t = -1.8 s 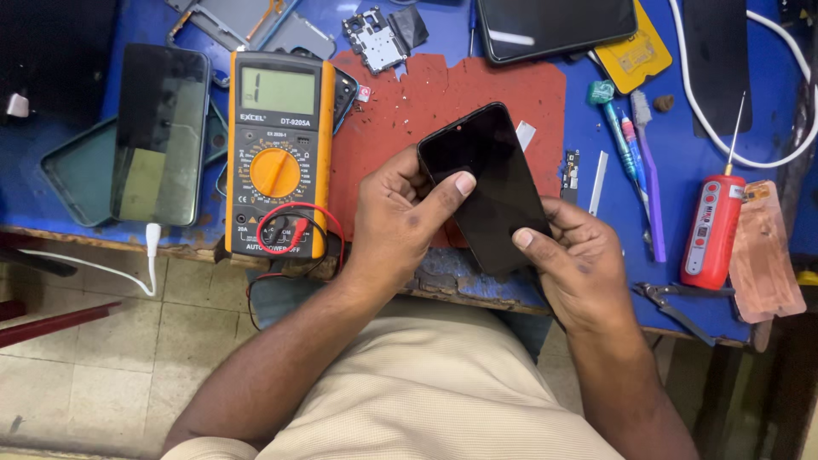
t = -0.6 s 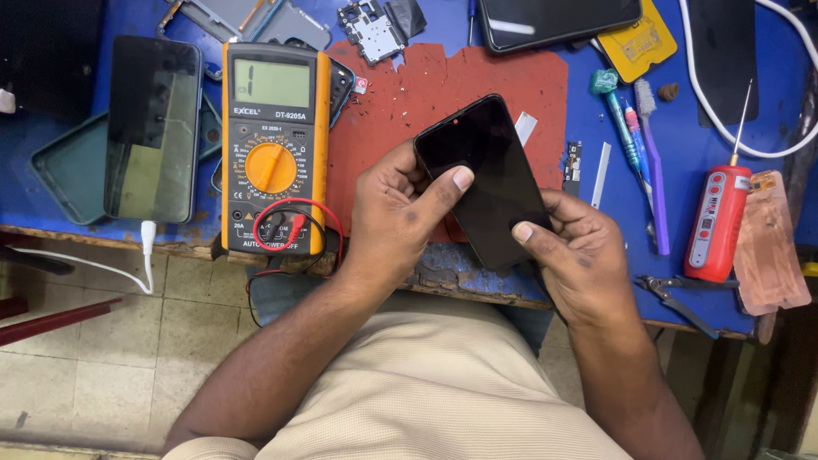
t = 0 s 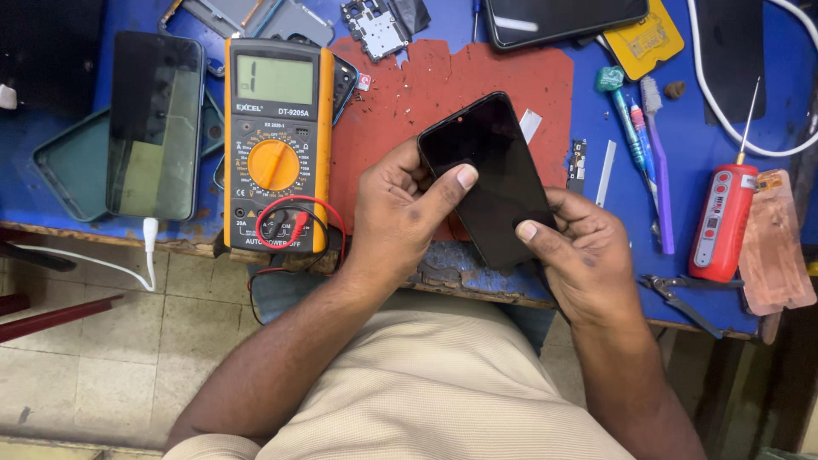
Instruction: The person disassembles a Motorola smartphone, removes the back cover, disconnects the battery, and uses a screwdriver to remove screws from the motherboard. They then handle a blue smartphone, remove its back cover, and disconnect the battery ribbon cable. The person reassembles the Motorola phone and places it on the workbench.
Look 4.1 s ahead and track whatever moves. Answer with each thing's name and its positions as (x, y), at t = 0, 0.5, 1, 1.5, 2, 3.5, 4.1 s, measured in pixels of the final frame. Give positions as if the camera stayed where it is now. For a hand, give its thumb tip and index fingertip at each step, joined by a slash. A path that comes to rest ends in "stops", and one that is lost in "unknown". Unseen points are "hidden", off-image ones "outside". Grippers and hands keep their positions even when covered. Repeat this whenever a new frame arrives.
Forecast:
black Motorola smartphone: (489, 178) (489, 178) (489, 178) (491, 179) (491, 181) (613, 170) (595, 161)
left hand: (466, 174)/(469, 146) (467, 174)/(470, 149) (469, 174)/(470, 151) (468, 174)/(471, 156) (468, 173)/(470, 152) (375, 181)/(390, 159) (342, 211)/(292, 149)
right hand: (523, 229)/(519, 194) (524, 229)/(520, 194) (524, 229)/(519, 197) (523, 231)/(520, 197) (533, 232)/(522, 198) (666, 219)/(628, 136) (649, 199)/(597, 143)

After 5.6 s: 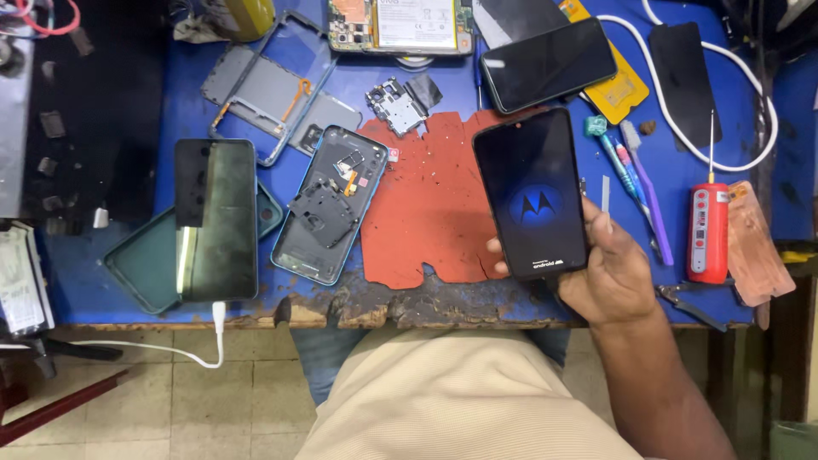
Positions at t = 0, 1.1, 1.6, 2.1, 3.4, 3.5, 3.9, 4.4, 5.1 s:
black Motorola smartphone: (533, 194) (506, 195) (512, 224) (538, 214) (484, 245) stops
left hand: (170, 311)/(153, 294) (553, 332)/(554, 248) (547, 291)/(551, 187) (406, 250)/(433, 230) (406, 271)/(415, 235) (398, 269)/(408, 245) (380, 277)/(387, 261) (322, 235)/(326, 225) (318, 198)/(308, 197)
right hand: (610, 218)/(535, 190) (626, 227)/(517, 202) (620, 242)/(510, 213) (641, 235)/(531, 216) (504, 294)/(502, 232) (510, 277)/(515, 262) (496, 307)/(495, 298) (496, 306)/(499, 300) (501, 304)/(503, 295)

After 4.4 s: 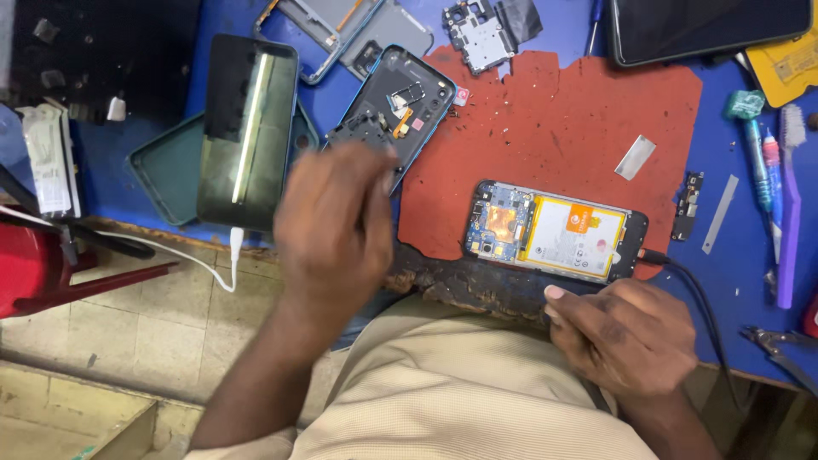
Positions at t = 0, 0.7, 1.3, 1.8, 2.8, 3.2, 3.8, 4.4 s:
left hand: (379, 176)/(387, 166) (382, 133)/(372, 129) (443, 237)/(452, 218) (403, 185)/(414, 164) (471, 219)/(470, 215) (484, 241)/(482, 235) (445, 229)/(451, 215) (437, 233)/(454, 211)
right hand: (551, 295)/(560, 290) (557, 294)/(566, 286) (546, 281)/(561, 277) (518, 264)/(523, 257) (544, 247)/(550, 225) (529, 248)/(529, 237) (501, 238)/(481, 212) (500, 244)/(483, 217)

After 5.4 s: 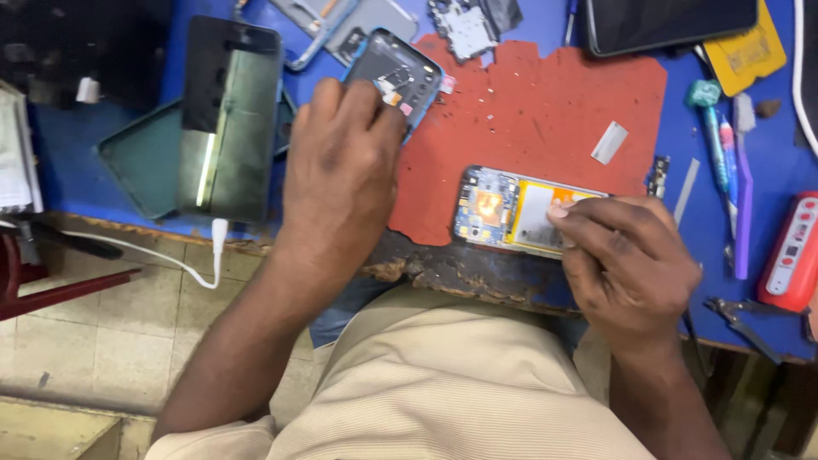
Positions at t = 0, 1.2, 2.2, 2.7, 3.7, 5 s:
left hand: (395, 132)/(396, 123) (442, 234)/(449, 230) (438, 237)/(444, 222) (435, 267)/(449, 242) (454, 251)/(459, 227) (451, 258)/(455, 237)
right hand: (568, 229)/(563, 214) (524, 241)/(532, 227) (484, 234)/(486, 216) (489, 223)/(483, 209) (505, 223)/(493, 200) (502, 229)/(493, 210)

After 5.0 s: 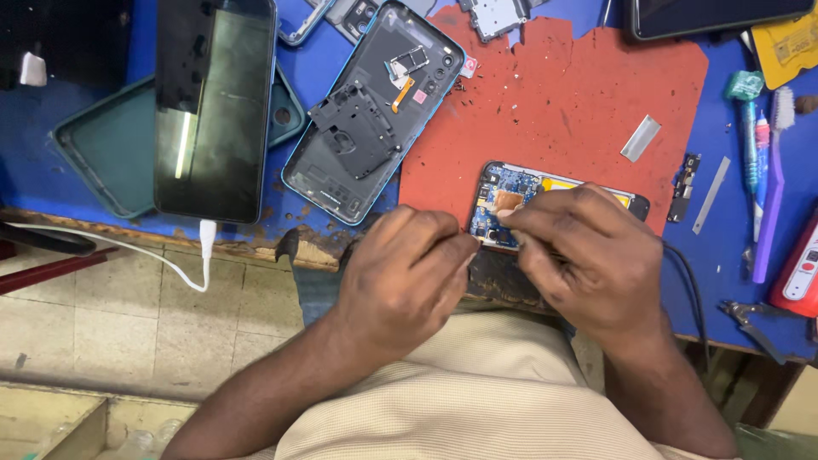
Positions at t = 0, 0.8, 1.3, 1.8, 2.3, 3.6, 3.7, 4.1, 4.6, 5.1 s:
black Motorola smartphone: (557, 207) (557, 207) (557, 223) (594, 174) (564, 236) (567, 252) (564, 252) (564, 251) (563, 249) (562, 227)
left hand: (465, 262)/(472, 241) (453, 256)/(464, 239) (444, 261)/(463, 239) (449, 243)/(459, 210) (566, 245)/(554, 190) (563, 266)/(549, 231) (563, 262)/(549, 225) (565, 257)/(550, 220) (566, 255)/(550, 218) (540, 223)/(541, 187)
right hand: (522, 230)/(514, 211) (518, 265)/(501, 235) (559, 267)/(587, 213) (628, 217)/(655, 195) (585, 272)/(608, 247) (621, 276)/(630, 276) (619, 273)/(629, 273) (624, 266)/(624, 267) (622, 264)/(625, 263) (589, 283)/(609, 239)

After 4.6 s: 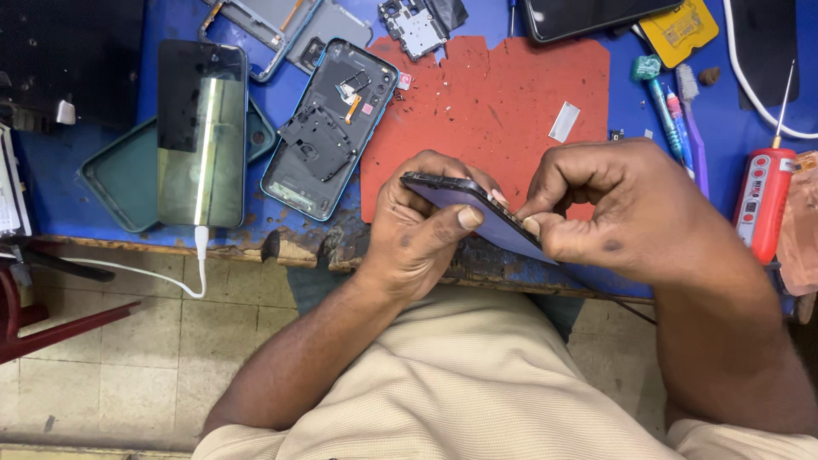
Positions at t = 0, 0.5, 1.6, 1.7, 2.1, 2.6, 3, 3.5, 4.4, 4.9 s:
black Motorola smartphone: (489, 220) (486, 201) (504, 192) (500, 197) stops
black plastic motherboard cover: (318, 142) (318, 142) (318, 142) (320, 151) (308, 134) (449, 165) (493, 172) (454, 197) stops
left hand: (475, 214)/(461, 188) (451, 192)/(451, 165) (315, 164)/(322, 83) (308, 151)/(314, 76) (293, 126)/(264, 92) (435, 182)/(415, 136) (380, 192)/(364, 164) (388, 214)/(394, 197) (434, 220)/(441, 136) (443, 221)/(464, 175)
right hand: (542, 225)/(542, 223) (518, 246)/(526, 205) (530, 243)/(512, 207) (530, 244)/(514, 211) (517, 248)/(514, 221) (443, 215)/(457, 155) (486, 214)/(484, 163) (455, 243)/(436, 207) (477, 234)/(453, 210) (659, 111)/(656, 80)

